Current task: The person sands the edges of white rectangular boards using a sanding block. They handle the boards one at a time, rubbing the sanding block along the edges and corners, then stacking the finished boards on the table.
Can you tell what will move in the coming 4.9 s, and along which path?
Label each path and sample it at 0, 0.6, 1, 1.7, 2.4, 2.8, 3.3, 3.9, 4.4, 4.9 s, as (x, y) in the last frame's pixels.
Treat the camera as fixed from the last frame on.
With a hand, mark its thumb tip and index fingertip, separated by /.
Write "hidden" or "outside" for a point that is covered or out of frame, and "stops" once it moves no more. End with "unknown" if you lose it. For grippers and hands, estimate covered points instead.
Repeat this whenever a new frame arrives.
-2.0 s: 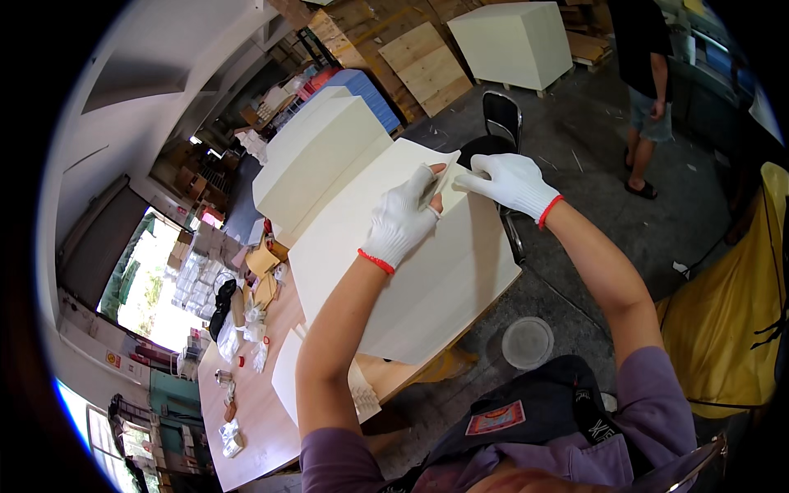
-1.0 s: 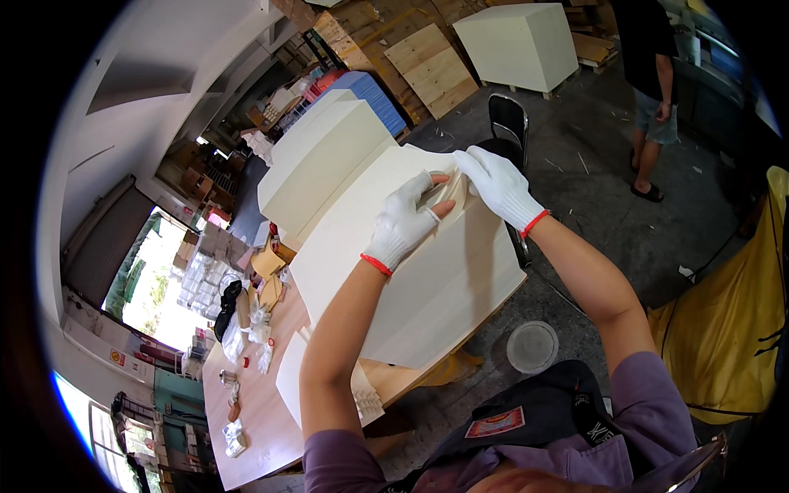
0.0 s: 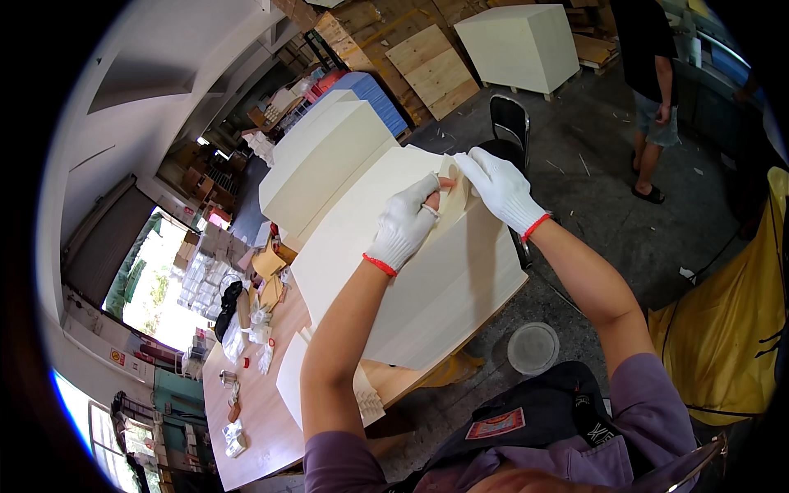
left hand: (440, 199)/(442, 184) (441, 195)/(442, 177) (447, 199)/(448, 183) (452, 203)/(451, 186) (446, 192)/(441, 169) (454, 210)/(445, 184) (437, 194)/(445, 175) (450, 203)/(448, 190) (443, 195)/(448, 179) (453, 203)/(453, 184)
right hand: (460, 157)/(471, 171) (459, 155)/(470, 173) (461, 156)/(475, 174) (463, 157)/(476, 173) (462, 162)/(471, 175) (464, 161)/(472, 175) (475, 180)/(498, 182) (463, 161)/(468, 171) stops

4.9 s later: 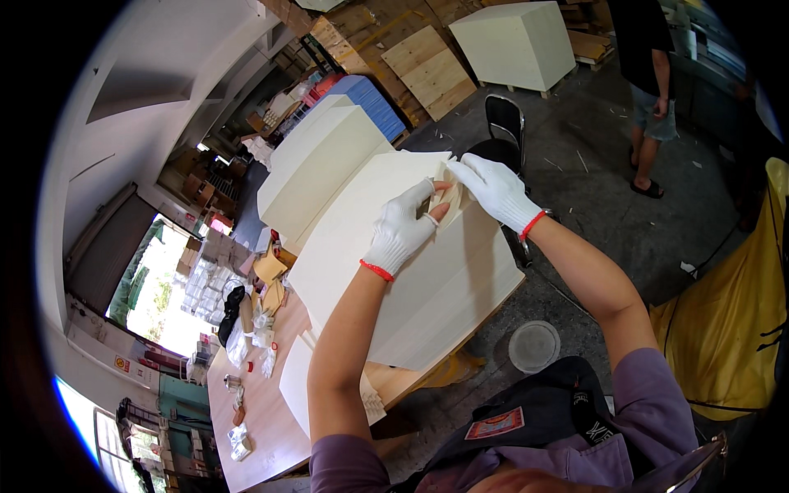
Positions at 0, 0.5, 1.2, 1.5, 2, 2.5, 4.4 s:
left hand: (443, 206)/(443, 186) (443, 207)/(444, 190) (434, 219)/(439, 189) (437, 206)/(436, 187) (439, 208)/(437, 188) (433, 202)/(436, 185) (440, 210)/(443, 193)
right hand: (453, 166)/(463, 175) (454, 165)/(466, 176) (468, 179)/(491, 187) (461, 196)/(483, 186) (455, 163)/(463, 180) (454, 165)/(466, 178) (454, 168)/(470, 181)

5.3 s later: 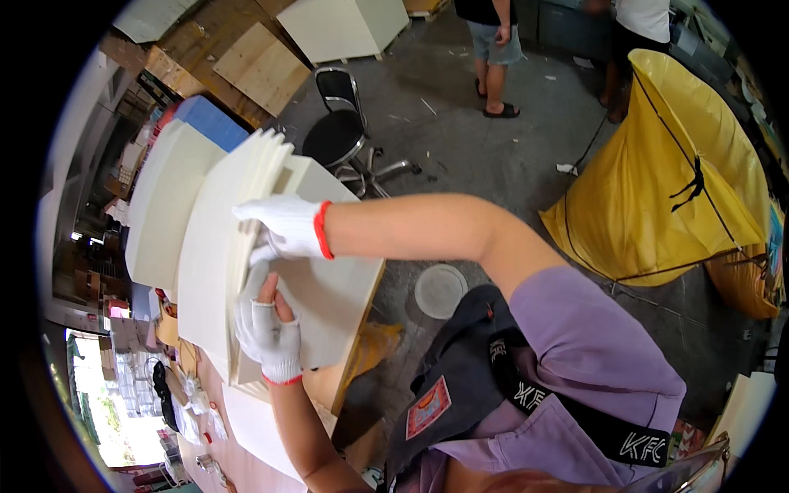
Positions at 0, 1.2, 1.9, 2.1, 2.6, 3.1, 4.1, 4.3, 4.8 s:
batch of white paper sheets: (222, 246) (303, 268) (230, 443) (272, 418) (271, 415) (275, 430) (278, 423) stops
left hand: (274, 299)/(267, 277) (289, 383)/(275, 363) (289, 484)/(282, 483) (304, 454)/(301, 454) (304, 456)/(303, 455) (310, 457)/(310, 454) (240, 239)/(241, 223) stops
right hand: (235, 211)/(233, 217) (359, 175)/(347, 179) (269, 448)/(268, 431) (285, 414)/(296, 407) (287, 412)/(296, 414) (385, 357)/(388, 363) (430, 314)/(430, 321) (435, 313)/(435, 321) (425, 289)/(423, 296)

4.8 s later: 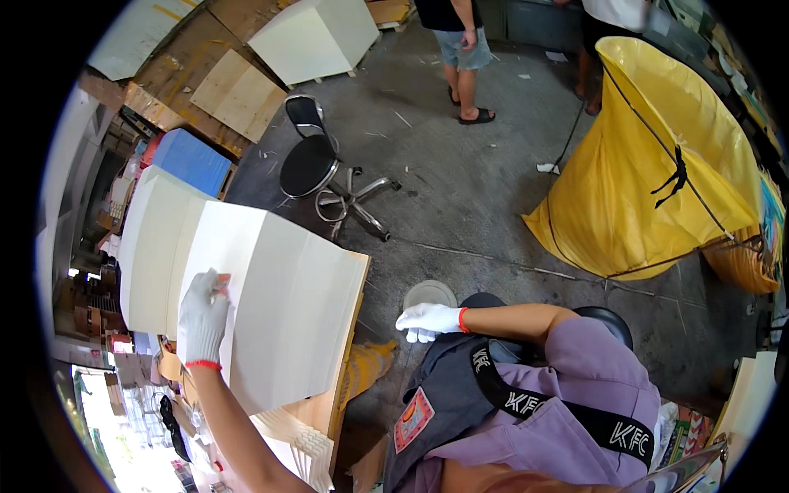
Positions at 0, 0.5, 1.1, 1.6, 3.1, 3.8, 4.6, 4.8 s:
batch of white paper sheets: (219, 269) (219, 269) (211, 266) (216, 254) (206, 294) stops
left hand: (218, 293)/(219, 278) (239, 256)/(232, 252) (240, 244)/(234, 243) (235, 240)/(232, 240) (238, 245)/(233, 222) (241, 245)/(236, 227) (235, 242)/(236, 227) (251, 244)/(242, 231)
right hand: (400, 320)/(399, 326) (272, 195)/(296, 194) (228, 220)/(247, 212) (253, 221)/(276, 204) (232, 201)/(257, 207) stops

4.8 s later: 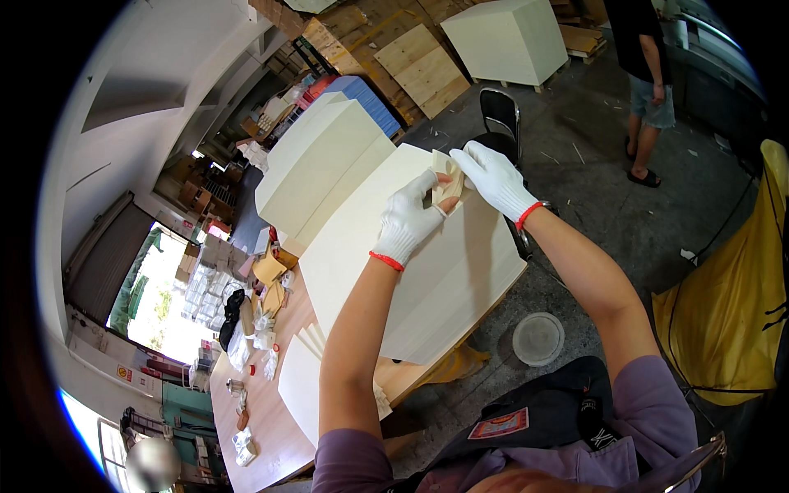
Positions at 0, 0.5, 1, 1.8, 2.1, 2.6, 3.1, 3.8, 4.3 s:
left hand: (452, 197)/(445, 182) (450, 199)/(443, 182) (439, 189)/(437, 161) (451, 197)/(441, 175) (432, 184)/(439, 168) (439, 188)/(443, 179) (443, 192)/(443, 178) stops
right hand: (454, 153)/(467, 167) (453, 152)/(466, 169) (455, 160)/(470, 171) (456, 156)/(468, 170) (467, 176)/(491, 175) (452, 154)/(462, 168) (456, 153)/(464, 168) stops

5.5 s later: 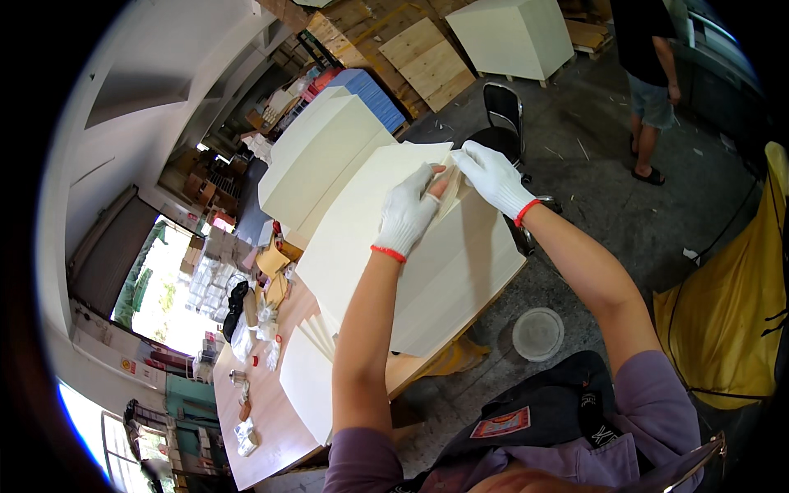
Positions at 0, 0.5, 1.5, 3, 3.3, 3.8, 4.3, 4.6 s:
right hand: (454, 152)/(465, 166) (454, 152)/(470, 167) (453, 152)/(460, 165) (456, 154)/(468, 167) (457, 153)/(472, 166) (466, 181)/(484, 176) (454, 154)/(458, 165) (456, 154)/(465, 168)

